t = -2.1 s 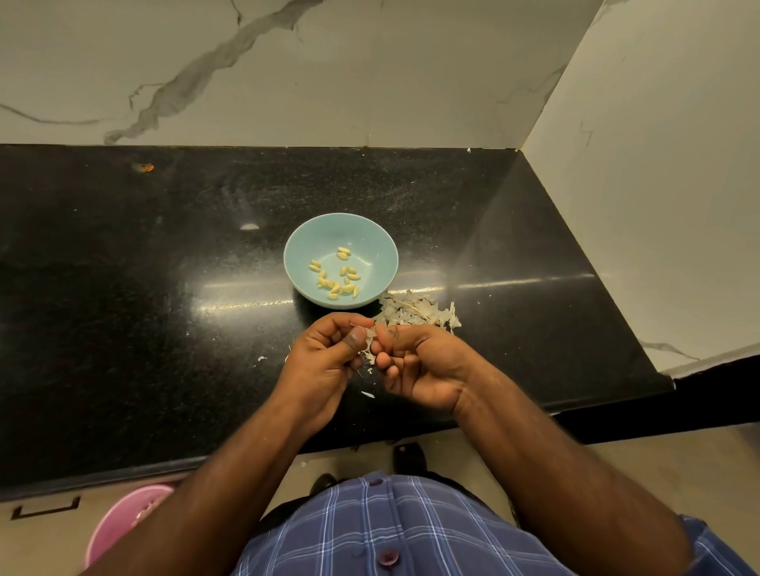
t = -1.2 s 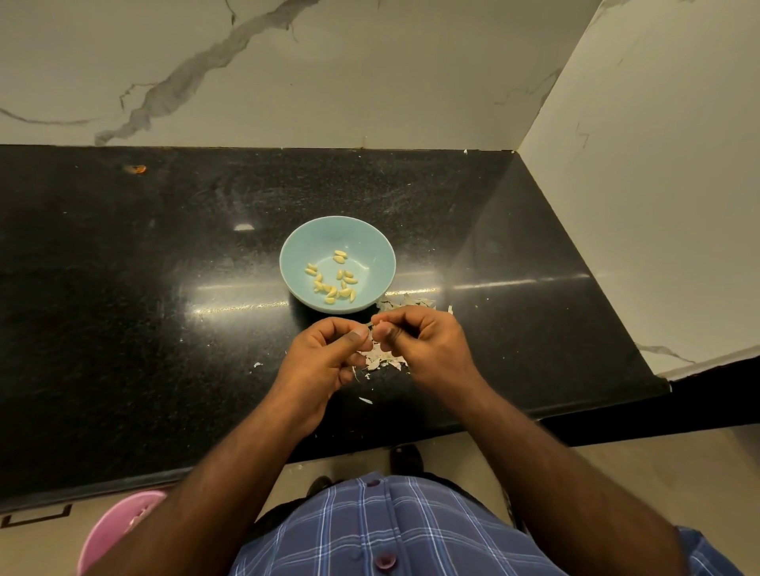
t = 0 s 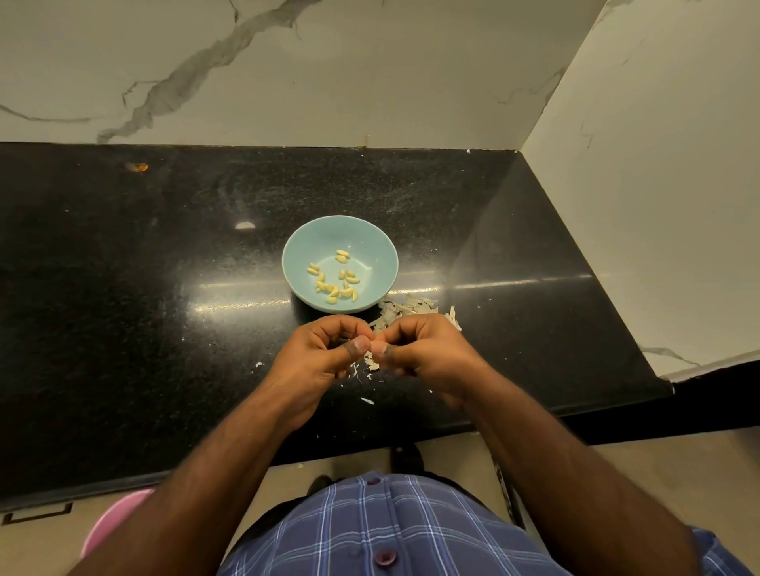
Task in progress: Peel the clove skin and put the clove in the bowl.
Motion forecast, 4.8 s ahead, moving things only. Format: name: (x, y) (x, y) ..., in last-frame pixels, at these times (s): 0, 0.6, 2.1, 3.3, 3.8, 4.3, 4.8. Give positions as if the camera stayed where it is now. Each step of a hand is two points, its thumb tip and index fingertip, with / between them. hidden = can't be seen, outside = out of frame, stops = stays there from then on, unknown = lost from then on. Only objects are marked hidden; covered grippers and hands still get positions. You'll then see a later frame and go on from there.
left hand: (368, 343)/(373, 339) (367, 340)/(377, 342) (357, 336)/(352, 320) stops
right hand: (371, 350)/(373, 352) (389, 339)/(386, 343) (372, 338)/(367, 335) (393, 324)/(393, 322) (370, 344)/(372, 327) (377, 344)/(377, 329) (386, 333)/(381, 316)

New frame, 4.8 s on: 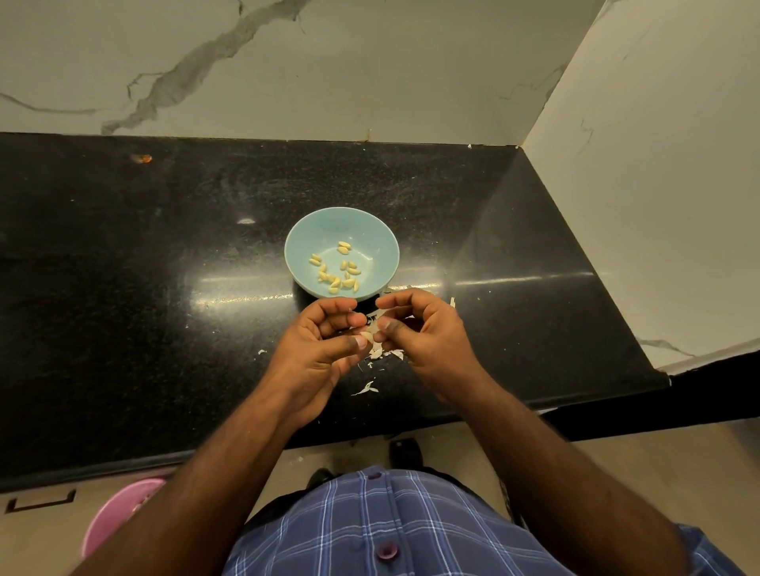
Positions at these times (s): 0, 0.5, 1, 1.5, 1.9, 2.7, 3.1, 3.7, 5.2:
small garlic clove: (368, 337) (403, 317) (386, 333) (378, 294) hidden hidden hidden hidden hidden
small garlic clove: hidden hidden hidden hidden (299, 348) (294, 347) (289, 350) (343, 323) (357, 312)
left hand: (365, 344)/(357, 306) (357, 341)/(350, 321) (360, 329)/(362, 331) (340, 321)/(338, 316) (292, 329)/(302, 318) (285, 347)/(288, 334) (287, 345)/(286, 347) (344, 317)/(344, 332) (357, 317)/(358, 312)
right hand: (386, 321)/(381, 303) (409, 314)/(406, 310) (386, 330)/(387, 324) (380, 291)/(381, 287) (372, 283)/(368, 279) (331, 341)/(327, 336) (324, 350)/(317, 343) (352, 329)/(347, 322) (360, 317)/(358, 309)

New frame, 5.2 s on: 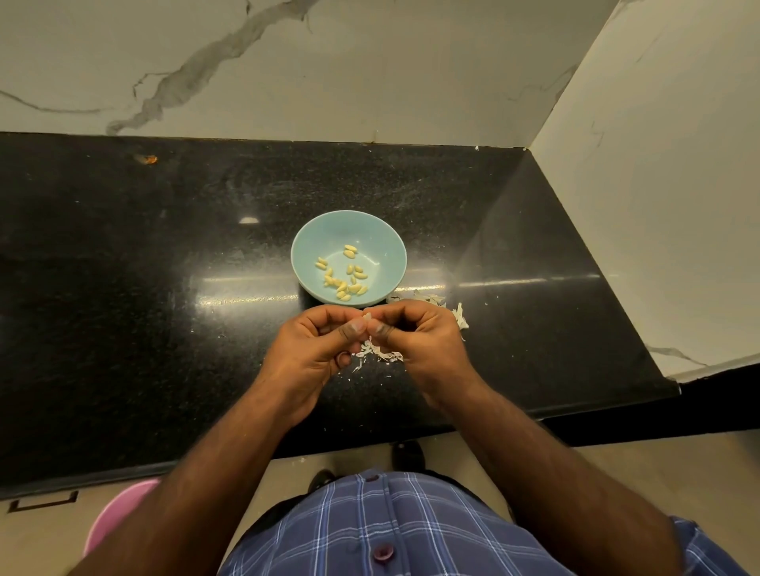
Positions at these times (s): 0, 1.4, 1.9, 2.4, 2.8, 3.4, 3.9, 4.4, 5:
small garlic clove: (366, 319) (370, 319) (369, 325) (364, 323) (361, 326) (362, 328) (367, 340) stops
left hand: (366, 325)/(366, 320) (367, 325)/(369, 317) (366, 333)/(367, 323) (362, 331)/(364, 318) (360, 332)/(366, 318) (362, 335)/(364, 322) (372, 340)/(362, 331) stops
right hand: (369, 325)/(367, 317) (373, 327)/(375, 311) (374, 334)/(380, 315) (371, 331)/(382, 312) (370, 327)/(380, 313) (388, 327)/(388, 315) (369, 335)/(373, 315) (376, 336)/(374, 323) (377, 335)/(375, 316)

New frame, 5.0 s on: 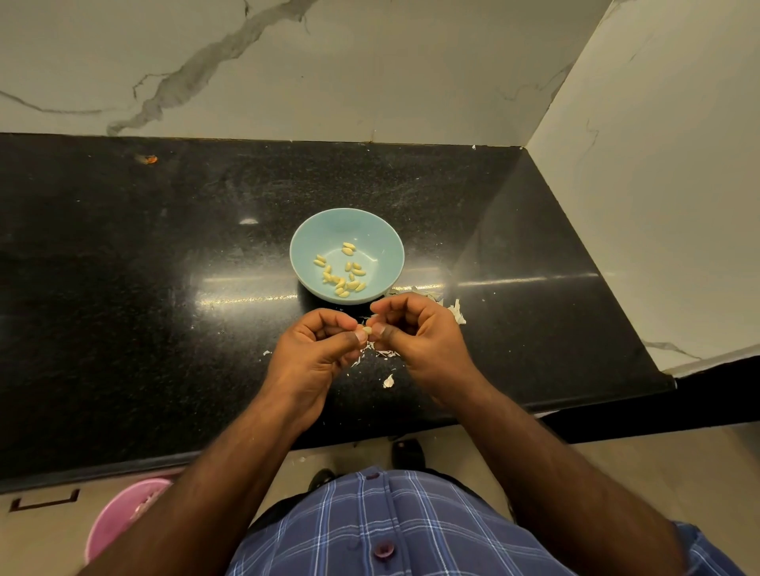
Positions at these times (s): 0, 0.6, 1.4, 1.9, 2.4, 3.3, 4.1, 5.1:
small garlic clove: (367, 330) (369, 329) (373, 332) (371, 330) (366, 331) (371, 333) (380, 252) (359, 249)
small garlic clove: hidden hidden hidden hidden hidden hidden (312, 347) (355, 335)
left hand: (365, 336)/(356, 325) (367, 336)/(359, 324) (370, 337)/(364, 322) (369, 331)/(358, 312) (362, 335)/(356, 315) (375, 336)/(362, 321) (303, 343)/(308, 328) (347, 337)/(349, 329)
right hand: (375, 329)/(373, 310) (381, 327)/(375, 307) (380, 329)/(379, 308) (379, 325)/(373, 311) (397, 322)/(392, 312) (369, 333)/(366, 318) (380, 253)/(378, 240) (362, 336)/(357, 322)

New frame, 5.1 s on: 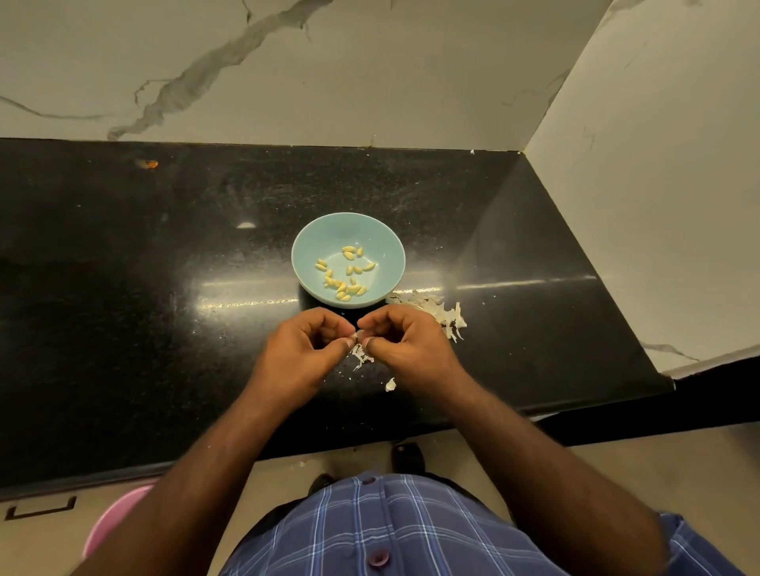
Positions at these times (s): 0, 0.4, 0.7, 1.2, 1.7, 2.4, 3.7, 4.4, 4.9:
small garlic clove: (357, 338) (374, 344) (379, 342) (387, 340) (391, 340) (391, 338) (377, 319) (367, 318) (374, 320)
left hand: (350, 341)/(352, 333) (370, 348)/(377, 337) (376, 345)/(383, 334) (388, 342)/(395, 332) (389, 343)/(395, 332) (385, 343)/(393, 331) (376, 326)/(374, 306) (366, 322)/(366, 304) (371, 325)/(370, 314)
right hand: (364, 340)/(359, 326) (376, 345)/(373, 321) (383, 342)/(379, 321) (391, 336)/(396, 322) (395, 336)/(398, 319) (393, 333)/(400, 320) (403, 323)/(402, 316) (404, 322)/(397, 319) (400, 333)/(396, 320)

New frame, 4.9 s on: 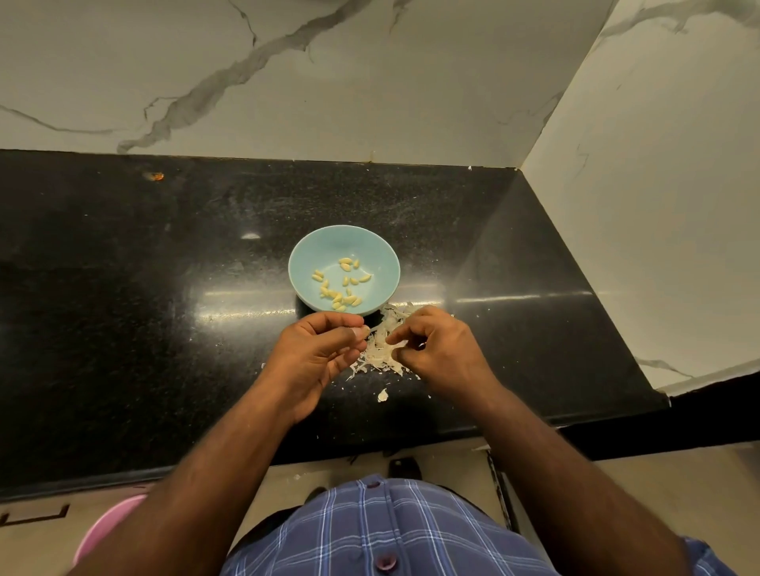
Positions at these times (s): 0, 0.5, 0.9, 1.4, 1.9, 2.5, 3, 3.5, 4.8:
small garlic clove: (366, 330) (369, 330) (373, 330) (374, 335) (371, 337) (371, 345) (373, 345) (377, 342) (370, 327)
left hand: (362, 335)/(362, 324) (371, 336)/(368, 328) (371, 332)/(371, 327) (364, 336)/(372, 325) (364, 337)/(367, 326) (366, 341)/(372, 337) (369, 344)/(376, 337) (374, 339)/(380, 333) (366, 331)/(362, 322)
right hand: (391, 344)/(388, 330) (373, 328)/(377, 302) (376, 334)/(384, 312) (382, 335)/(388, 317) (379, 340)/(376, 320) (375, 348)/(378, 337) (404, 326)/(396, 319) (386, 339)/(385, 338) (400, 329)/(398, 328)

